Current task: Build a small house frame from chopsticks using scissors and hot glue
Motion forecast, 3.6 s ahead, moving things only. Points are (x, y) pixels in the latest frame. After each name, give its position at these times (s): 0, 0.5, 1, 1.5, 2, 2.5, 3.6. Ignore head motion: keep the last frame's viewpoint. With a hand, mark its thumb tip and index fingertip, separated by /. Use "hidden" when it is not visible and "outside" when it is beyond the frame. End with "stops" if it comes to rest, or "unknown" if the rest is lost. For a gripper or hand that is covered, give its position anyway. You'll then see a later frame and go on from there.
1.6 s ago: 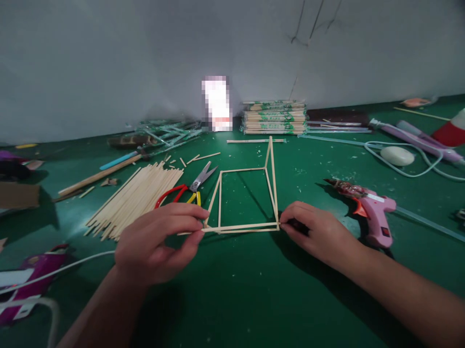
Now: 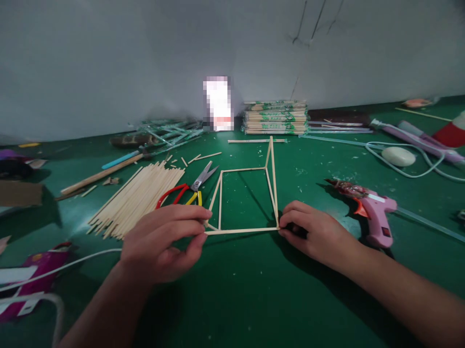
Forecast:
left hand: (203, 229)/(208, 234) (203, 229)/(208, 233) (206, 225)/(208, 222) (204, 223)/(206, 221) (204, 225)/(206, 223) (203, 224)/(206, 224) (206, 225)/(206, 227)

